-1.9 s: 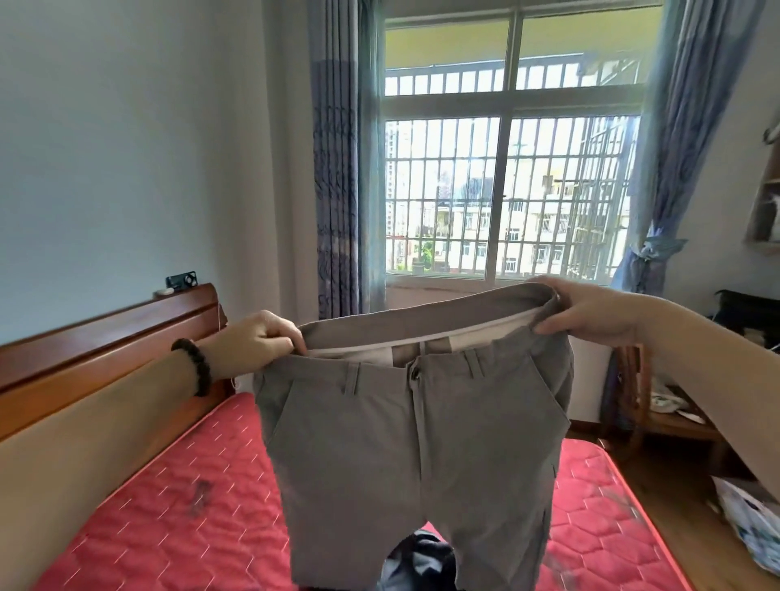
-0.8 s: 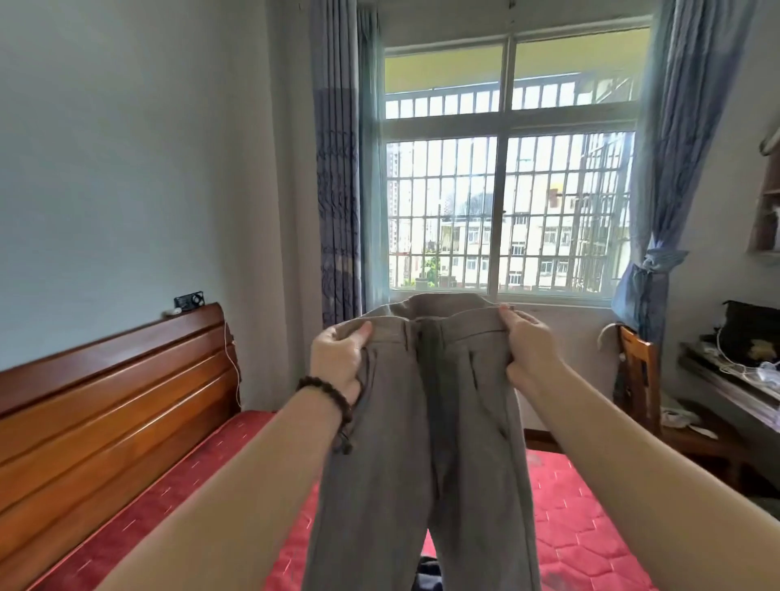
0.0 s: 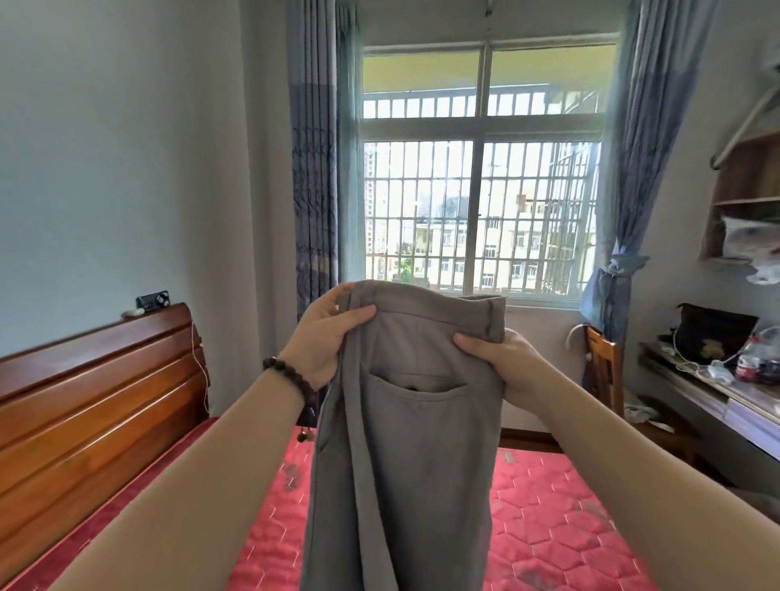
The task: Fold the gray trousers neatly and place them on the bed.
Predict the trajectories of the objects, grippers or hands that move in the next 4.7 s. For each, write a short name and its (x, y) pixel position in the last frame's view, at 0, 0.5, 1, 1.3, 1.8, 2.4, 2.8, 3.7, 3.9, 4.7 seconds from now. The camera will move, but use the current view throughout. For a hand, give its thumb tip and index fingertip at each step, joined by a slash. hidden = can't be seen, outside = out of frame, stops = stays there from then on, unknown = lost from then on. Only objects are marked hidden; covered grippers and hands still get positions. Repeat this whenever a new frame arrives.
gray trousers: (408, 463) (391, 458) (389, 476) (364, 453) (347, 454) (390, 540) outside hidden hidden hidden
left hand: (372, 309)/(373, 287) (364, 319)/(334, 305) (378, 341)/(373, 344) (369, 318)/(372, 309) (359, 327)/(353, 292) (411, 362)/(401, 338) outside outside outside (383, 563)/(389, 486)
right hand: (455, 342)/(448, 334) (445, 319)/(453, 312) (460, 341)/(465, 330) (464, 354)/(466, 338) (463, 313)/(464, 303) (427, 338)/(449, 332) (609, 266)/(621, 259) unknown

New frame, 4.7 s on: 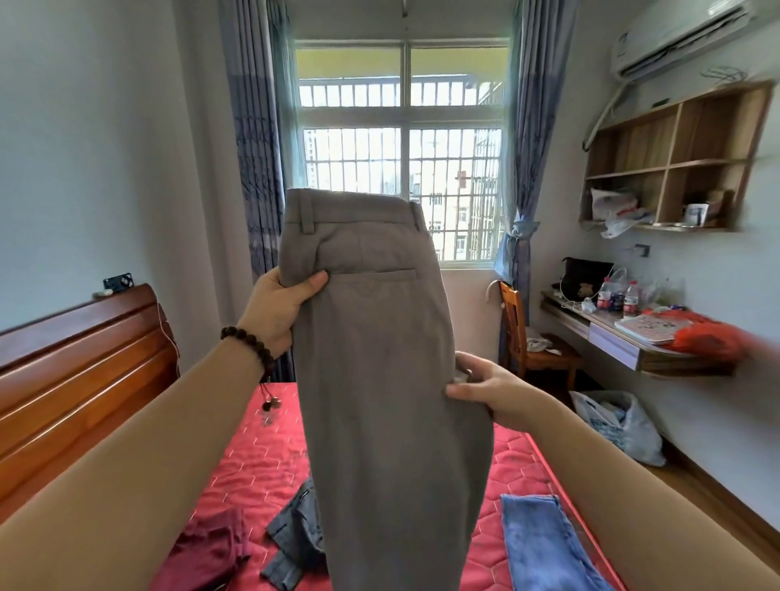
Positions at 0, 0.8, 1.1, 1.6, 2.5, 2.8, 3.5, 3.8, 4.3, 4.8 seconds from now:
gray trousers: (388, 408) (396, 406) (425, 401) (468, 473) (449, 508) (444, 513) (445, 542) outside stops
left hand: (324, 276)/(325, 266) (342, 266)/(346, 256) (359, 253)/(366, 248) (397, 345)/(399, 342) (406, 397)/(405, 393) (404, 411)/(403, 408) (409, 440)/(403, 436) (404, 498)/(402, 495) (416, 504)/(413, 494) (434, 505)/(433, 498)
right hand: (440, 398)/(427, 369) (455, 312)/(449, 293) (495, 256)/(496, 248) (510, 347)/(507, 329) (463, 400)/(463, 390) (453, 415)/(454, 408) (449, 439)/(457, 436) (457, 499)/(466, 491) (457, 507)/(448, 487) (448, 506)/(448, 495)

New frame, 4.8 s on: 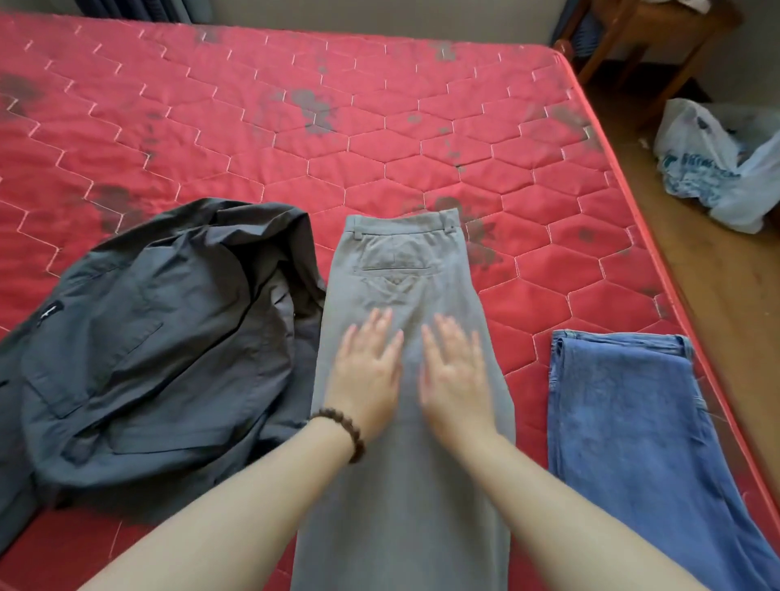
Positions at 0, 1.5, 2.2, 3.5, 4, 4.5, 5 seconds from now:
gray trousers: (408, 445) (408, 445) (407, 475) outside (401, 459) (398, 469) (397, 500)
left hand: (392, 364)/(394, 337) outside outside outside outside outside outside
right hand: (428, 366)/(431, 332) outside outside outside outside outside outside

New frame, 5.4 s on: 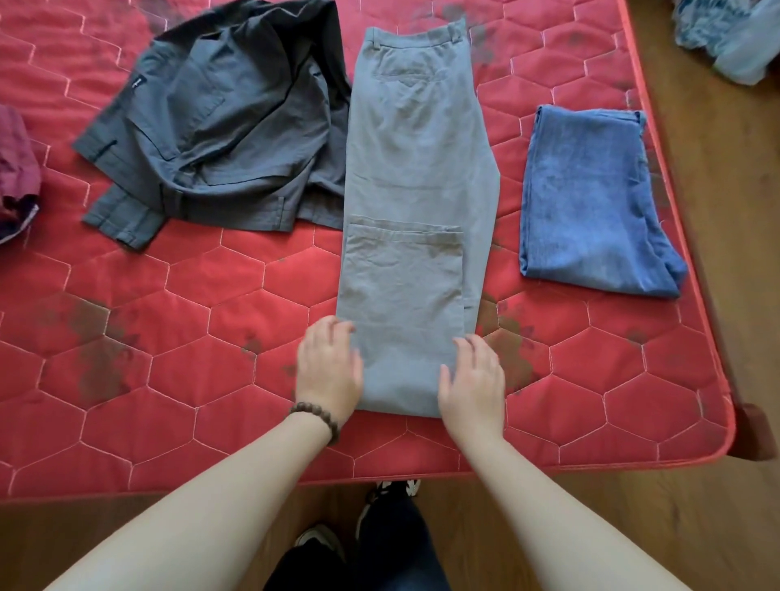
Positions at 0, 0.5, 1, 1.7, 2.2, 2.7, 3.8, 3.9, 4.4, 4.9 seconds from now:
gray trousers: (412, 225) (412, 225) (412, 225) (412, 225) (412, 230) (422, 223) (420, 197) (421, 197) (423, 186) (425, 185)
left hand: (350, 351)/(348, 330) (402, 360)/(397, 324) (399, 277)/(401, 240) (368, 243)/(365, 216) (330, 313)/(370, 288) (355, 288)/(359, 302) (370, 178)/(374, 173) (373, 178)/(375, 175) (380, 122)/(384, 129) (385, 109)/(389, 117)
right hand: (447, 367)/(459, 342) (407, 365)/(406, 328) (412, 289)/(413, 251) (442, 271)/(443, 245) (468, 319)/(443, 298) (466, 329)/(461, 328) (477, 186)/(479, 192) (472, 191)/(476, 200) (472, 142)/(474, 159) (471, 127)/(467, 124)

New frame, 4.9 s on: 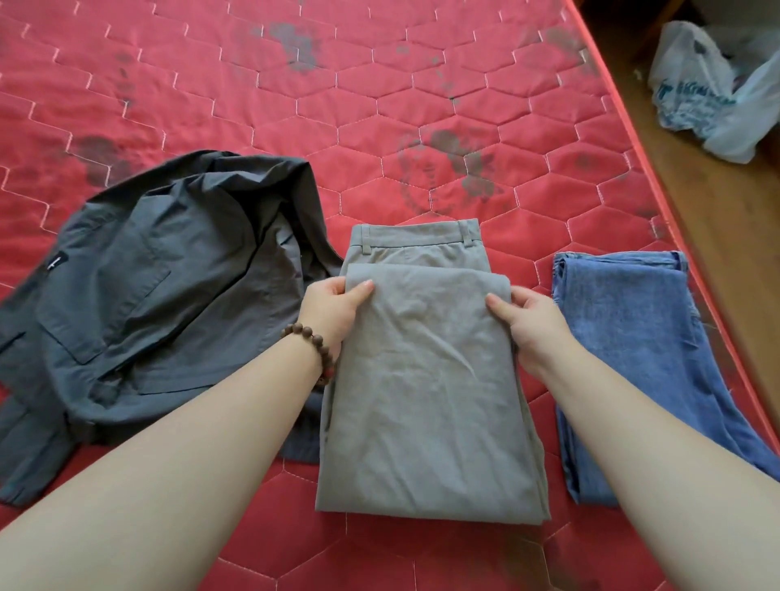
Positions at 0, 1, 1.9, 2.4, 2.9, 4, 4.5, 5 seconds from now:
gray trousers: (429, 375) (428, 373) (423, 361) (426, 348) (433, 369) stops
left hand: (372, 283)/(378, 292) (371, 316)/(368, 316) (352, 297)/(334, 321) (355, 261)/(345, 258) (402, 286)/(402, 250) (397, 397)/(383, 360) (430, 433)/(413, 388) (625, 402)/(597, 353)
right hand: (483, 297)/(477, 294) (472, 331)/(481, 338) (469, 311)/(479, 320) (467, 270)/(475, 279) (418, 278)/(424, 243) (480, 384)/(491, 347) (514, 418)/(524, 371) (681, 402)/(717, 351)

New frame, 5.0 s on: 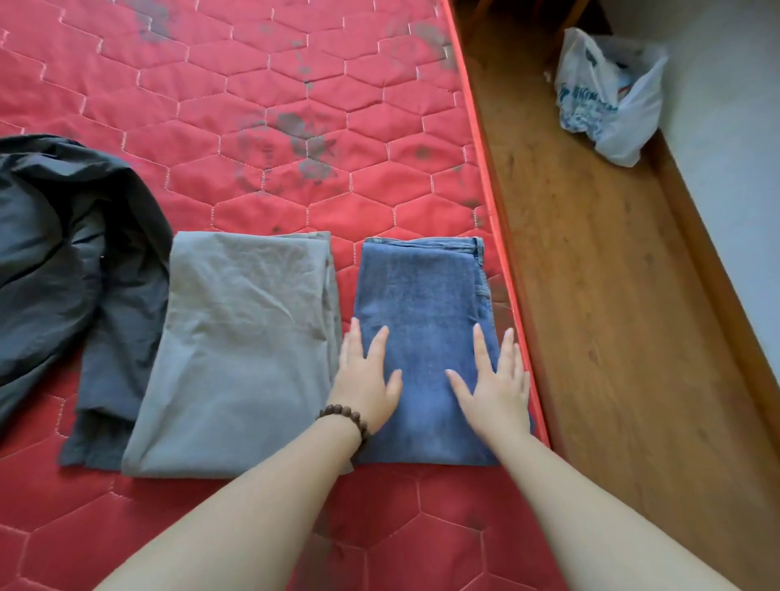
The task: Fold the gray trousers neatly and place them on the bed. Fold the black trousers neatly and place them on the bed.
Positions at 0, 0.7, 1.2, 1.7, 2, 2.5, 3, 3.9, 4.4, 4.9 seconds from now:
gray trousers: (244, 351) (244, 351) (244, 351) (244, 351) (264, 343) (297, 330) (331, 316) (324, 325) (321, 330) (321, 330)
folded blue jeans: (429, 351) (438, 360) (285, 330) (248, 358) (249, 360) (260, 358) (409, 349) (411, 341) stops
left hand: (396, 369)/(382, 326) (401, 339)/(404, 308) (220, 309)/(222, 265) (184, 376)/(181, 331) (192, 368)/(180, 321) (214, 367)/(198, 313) (368, 372)/(349, 325) (389, 288)/(378, 244) (241, 295)/(236, 265) outside
right hand: (449, 370)/(482, 326) (487, 367)/(479, 329) (340, 335)/(331, 286) (293, 387)/(289, 342) (265, 379)/(315, 319) (285, 375)/(315, 302) (456, 371)/(480, 323) (411, 292)/(424, 257) (351, 304)/(353, 264) (7, 389)/outside

